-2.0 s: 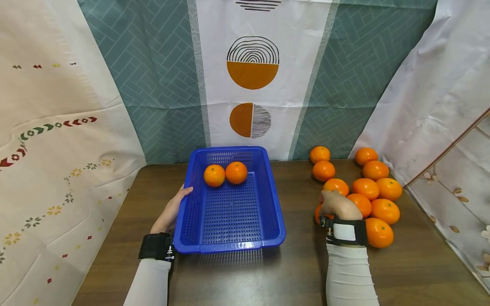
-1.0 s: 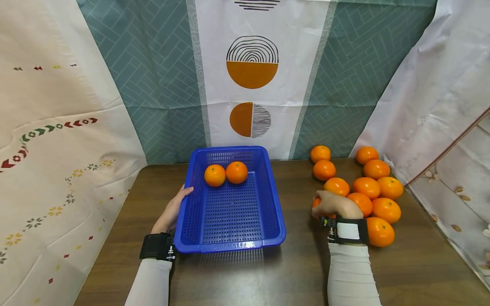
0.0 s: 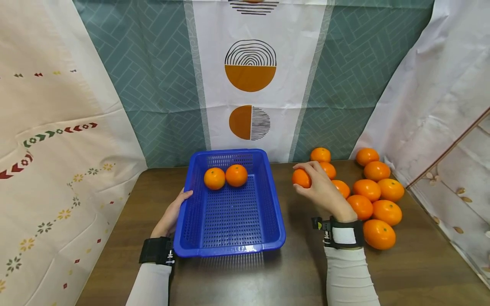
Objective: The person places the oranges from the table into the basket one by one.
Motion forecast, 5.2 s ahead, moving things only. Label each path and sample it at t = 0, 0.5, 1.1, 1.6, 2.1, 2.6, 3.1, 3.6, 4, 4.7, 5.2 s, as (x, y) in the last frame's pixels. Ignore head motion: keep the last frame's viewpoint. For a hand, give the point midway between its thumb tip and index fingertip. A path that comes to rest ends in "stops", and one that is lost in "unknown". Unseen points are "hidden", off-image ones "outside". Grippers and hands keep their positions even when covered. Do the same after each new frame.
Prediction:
orange: (302, 178) (298, 178) (289, 167) (261, 158) (243, 161) (221, 177) (215, 188) (215, 196) (215, 198) (214, 198) (211, 197)
right hand: (293, 177) (288, 176) (278, 166) (250, 159) (232, 163) (210, 180) (206, 192) (206, 200) (205, 202) (207, 201) (205, 196)

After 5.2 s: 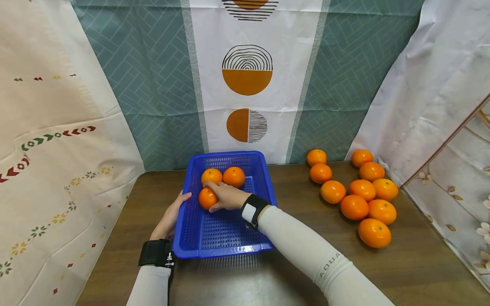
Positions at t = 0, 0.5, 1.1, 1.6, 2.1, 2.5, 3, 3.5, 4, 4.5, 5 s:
right hand: (203, 199) (204, 199) (204, 191) (202, 185) (202, 172) (207, 162) (215, 151) (242, 140) (276, 135) (290, 142) (306, 153)

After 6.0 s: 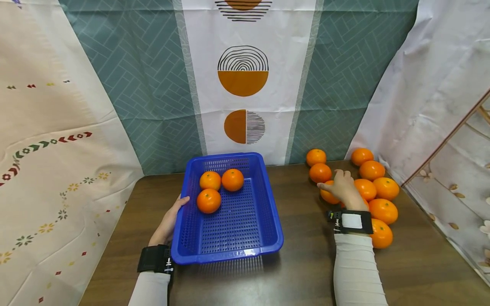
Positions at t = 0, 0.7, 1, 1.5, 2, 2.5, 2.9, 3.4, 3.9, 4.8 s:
orange: (332, 192) (331, 190) (329, 190) (328, 186) (327, 179) (318, 172) (313, 169) (310, 170) (305, 168) (287, 162)
right hand: (326, 178) (326, 189) (327, 191) (326, 185) (324, 177) (314, 168) (309, 168) (306, 168) (302, 165) (282, 159)

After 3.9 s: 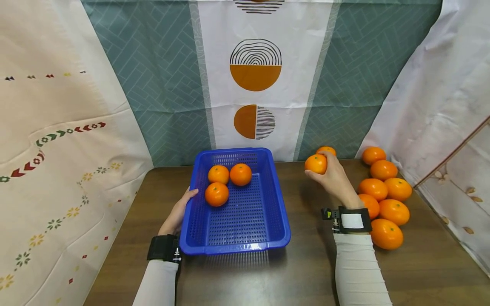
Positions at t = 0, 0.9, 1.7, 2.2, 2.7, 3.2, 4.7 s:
orange: (316, 165) (298, 158) (264, 149) (239, 166) (236, 184) (238, 189) (238, 192)
right hand: (312, 162) (292, 155) (256, 148) (231, 166) (227, 184) (230, 185) (230, 191)

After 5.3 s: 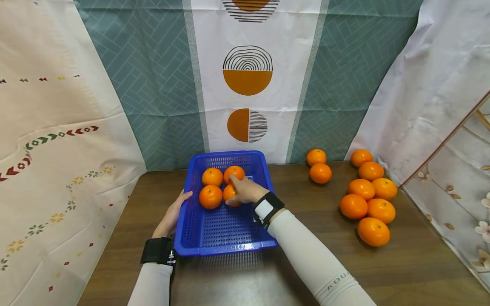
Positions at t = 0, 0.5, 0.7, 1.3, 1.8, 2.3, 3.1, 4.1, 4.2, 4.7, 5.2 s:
right hand: (225, 191) (228, 177) (228, 172) (229, 160) (235, 153) (244, 146) (271, 141) (318, 147) (320, 149) (324, 155) (323, 161)

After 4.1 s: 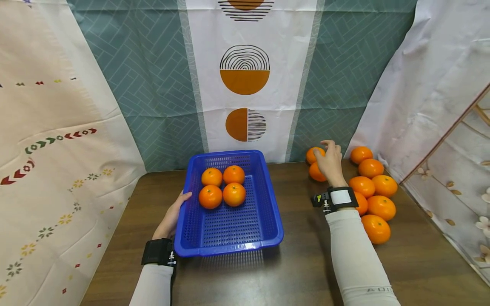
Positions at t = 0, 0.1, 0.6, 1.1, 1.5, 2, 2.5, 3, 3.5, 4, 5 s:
orange: (318, 172) (318, 172) (318, 172) (318, 172) (317, 172) (317, 170) (318, 171) (315, 174) (314, 176) (313, 174) (305, 149)
right hand: (317, 145) (319, 148) (323, 153) (322, 159) (321, 161) (319, 164) (318, 165) (315, 168) (311, 174) (309, 171) (299, 143)

